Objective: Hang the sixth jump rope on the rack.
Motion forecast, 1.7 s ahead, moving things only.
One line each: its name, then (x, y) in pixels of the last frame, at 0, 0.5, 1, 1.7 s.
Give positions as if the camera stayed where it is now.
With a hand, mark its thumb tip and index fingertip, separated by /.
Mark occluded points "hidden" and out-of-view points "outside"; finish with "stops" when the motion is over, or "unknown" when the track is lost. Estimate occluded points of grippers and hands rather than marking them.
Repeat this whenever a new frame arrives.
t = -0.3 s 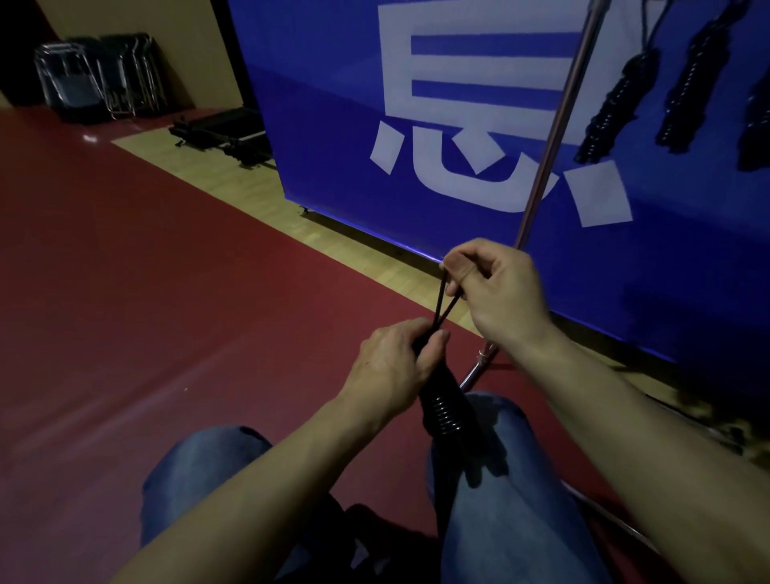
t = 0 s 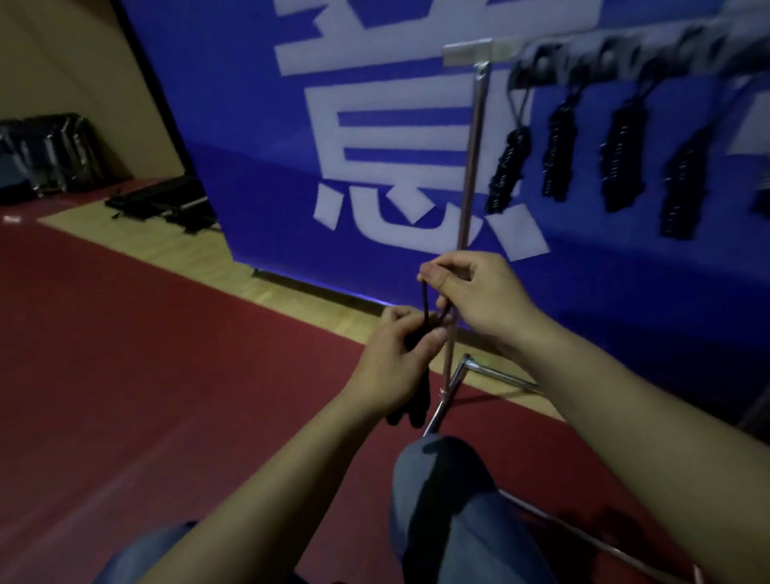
bundled black jump rope: (415, 371) (710, 288) outside outside
left hand: (440, 332)/(452, 322) (715, 176)/(736, 187) outside outside
right hand: (424, 266)/(420, 278) (754, 98)/(725, 125) outside outside

